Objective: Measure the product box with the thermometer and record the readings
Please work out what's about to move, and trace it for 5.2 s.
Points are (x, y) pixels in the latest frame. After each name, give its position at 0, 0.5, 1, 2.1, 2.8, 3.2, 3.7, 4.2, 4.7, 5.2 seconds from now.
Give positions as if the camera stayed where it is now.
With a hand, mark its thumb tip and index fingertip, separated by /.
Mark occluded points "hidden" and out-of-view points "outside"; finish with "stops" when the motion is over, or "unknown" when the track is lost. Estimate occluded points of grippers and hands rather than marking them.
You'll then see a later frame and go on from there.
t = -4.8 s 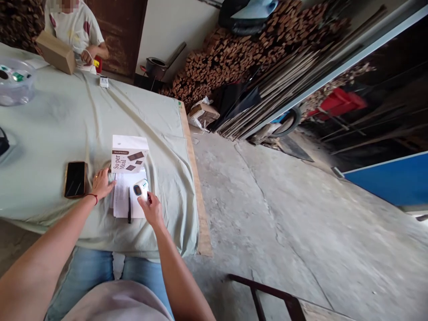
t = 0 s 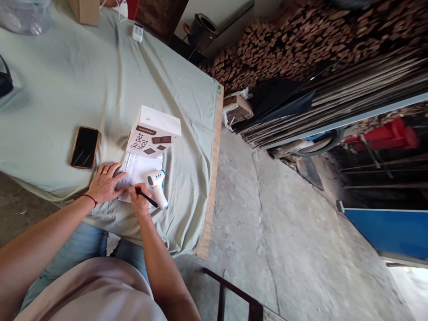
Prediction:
white and blue infrared thermometer: (158, 186) (158, 186) (158, 186) (156, 177) (151, 157) (150, 156) (159, 158) (156, 179) (158, 184) (158, 184)
black pen: (147, 197) (148, 197) (150, 198) (128, 197) (128, 197) (128, 197) (128, 197) (128, 197) (124, 197) (148, 196)
white and brown Super Meal box: (154, 132) (154, 132) (154, 132) (151, 132) (142, 128) (143, 128) (147, 132) (151, 136) stops
left hand: (124, 188)/(127, 175) (124, 188)/(127, 175) (124, 188)/(126, 175) (133, 149)/(131, 130) (125, 141)/(120, 134) (125, 142)/(122, 135) (129, 148)/(122, 133) (131, 150)/(126, 137) (122, 179)/(126, 171) (124, 185)/(129, 175)
right hand: (134, 187)/(134, 190) (135, 186)/(134, 190) (135, 187)/(135, 189) (151, 186)/(157, 177) (144, 158)/(143, 160) (145, 155)/(150, 156) (151, 159)/(156, 156) (151, 185)/(157, 180) (136, 189)/(131, 191) (131, 185)/(132, 187)

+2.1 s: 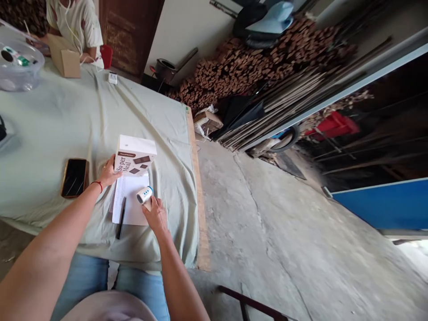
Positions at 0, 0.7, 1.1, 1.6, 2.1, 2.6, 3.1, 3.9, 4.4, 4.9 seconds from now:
white and blue infrared thermometer: (146, 196) (135, 180) (135, 178) (141, 179) (146, 198) (148, 202) stops
black pen: (121, 218) (121, 218) (121, 218) (121, 218) (121, 218) (117, 221) (139, 215) stops
left hand: (122, 173)/(119, 156) (114, 168)/(109, 161) (114, 168)/(111, 161) (118, 173)/(110, 160) (120, 175)/(115, 163) (115, 203)/(118, 195) (117, 208)/(121, 198) stops
right hand: (144, 206)/(148, 196) (131, 180)/(131, 182) (131, 178)/(137, 177) (136, 181)/(141, 178) (143, 205)/(148, 198) (129, 211)/(125, 213) (123, 208)/(125, 209) (125, 211)/(125, 213) stops

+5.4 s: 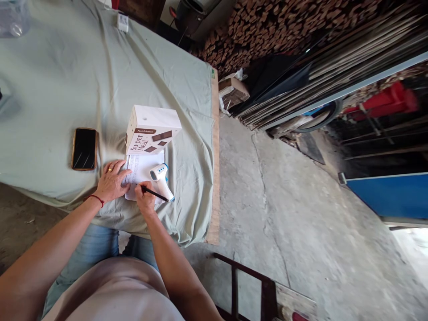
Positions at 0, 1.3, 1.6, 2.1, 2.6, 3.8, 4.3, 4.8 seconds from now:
white and blue infrared thermometer: (161, 178) (157, 170) (162, 136) (160, 131) (161, 131) (160, 175) (164, 179) (164, 179)
black pen: (154, 193) (138, 198) (138, 198) (138, 198) (138, 198) (138, 198) (138, 192) (152, 195)
white and brown Super Meal box: (152, 130) (147, 127) (145, 125) (144, 124) (145, 123) (159, 130) stops
left hand: (127, 184)/(131, 174) (126, 146)/(121, 133) (122, 144)/(120, 134) (123, 145)/(120, 136) (126, 146)/(119, 135) (126, 162)/(123, 147) (125, 183)/(129, 175) (126, 185)/(131, 176)
right hand: (138, 186)/(138, 188) (155, 176)/(157, 172) (158, 141)/(151, 140) (156, 136)/(155, 134) (157, 135)/(157, 138) (155, 184)/(155, 179) (141, 187)/(142, 189) (134, 186)/(135, 188)

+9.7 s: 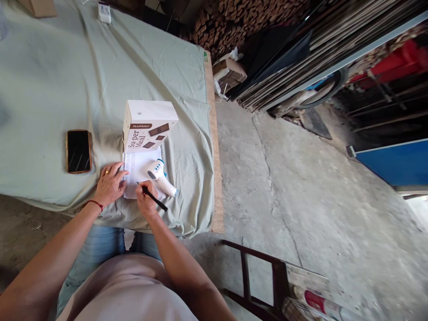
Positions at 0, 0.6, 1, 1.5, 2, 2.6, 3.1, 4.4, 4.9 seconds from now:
white and blue infrared thermometer: (159, 176) (152, 171) (159, 149) (159, 142) (158, 140) (164, 173) stops
black pen: (154, 199) (133, 197) (133, 197) (133, 197) (133, 197) (135, 198) (163, 194) (151, 195) (151, 195)
white and brown Super Meal box: (148, 126) (141, 127) (138, 126) (139, 125) (139, 124) (153, 126) stops
left hand: (123, 181)/(128, 175) (126, 149)/(120, 129) (120, 143)/(116, 134) (119, 143)/(116, 134) (120, 143)/(116, 133) (128, 153)/(123, 138) (123, 180)/(128, 170) (123, 185)/(129, 170) (124, 185)/(128, 170)
right hand: (140, 186)/(137, 186) (152, 180)/(155, 170) (155, 153)/(150, 155) (155, 144)/(152, 141) (153, 141)/(153, 139) (144, 183)/(138, 179) (144, 185)/(143, 184) (135, 189)/(133, 189) (135, 189)/(134, 189)

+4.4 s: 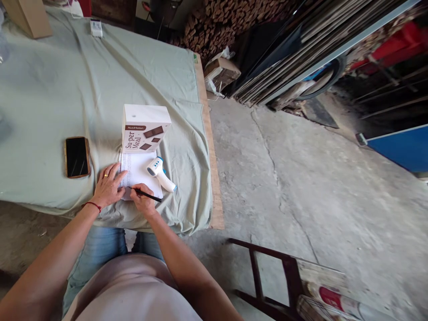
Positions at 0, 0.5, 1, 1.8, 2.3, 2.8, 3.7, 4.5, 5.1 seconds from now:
white and blue infrared thermometer: (159, 173) (159, 173) (159, 173) (159, 173) (159, 173) (154, 160) (151, 135) (153, 172) (157, 177)
black pen: (146, 194) (147, 194) (147, 195) (148, 195) (136, 196) (128, 197) (128, 197) (128, 197) (138, 199)
white and brown Super Meal box: (144, 128) (144, 128) (144, 128) (144, 128) (144, 128) (141, 128) (136, 126) (143, 129) (145, 128)
left hand: (122, 187)/(126, 173) (122, 187)/(126, 173) (122, 187)/(127, 173) (122, 187)/(127, 173) (119, 167)/(116, 153) unknown
right hand: (133, 190)/(131, 190) (134, 190)/(132, 190) (134, 190)/(132, 190) (134, 190)/(133, 191) (141, 186)/(131, 178) (154, 169)/(156, 160) (147, 141)/(150, 137) (149, 183)/(149, 178) (141, 191)/(135, 182)

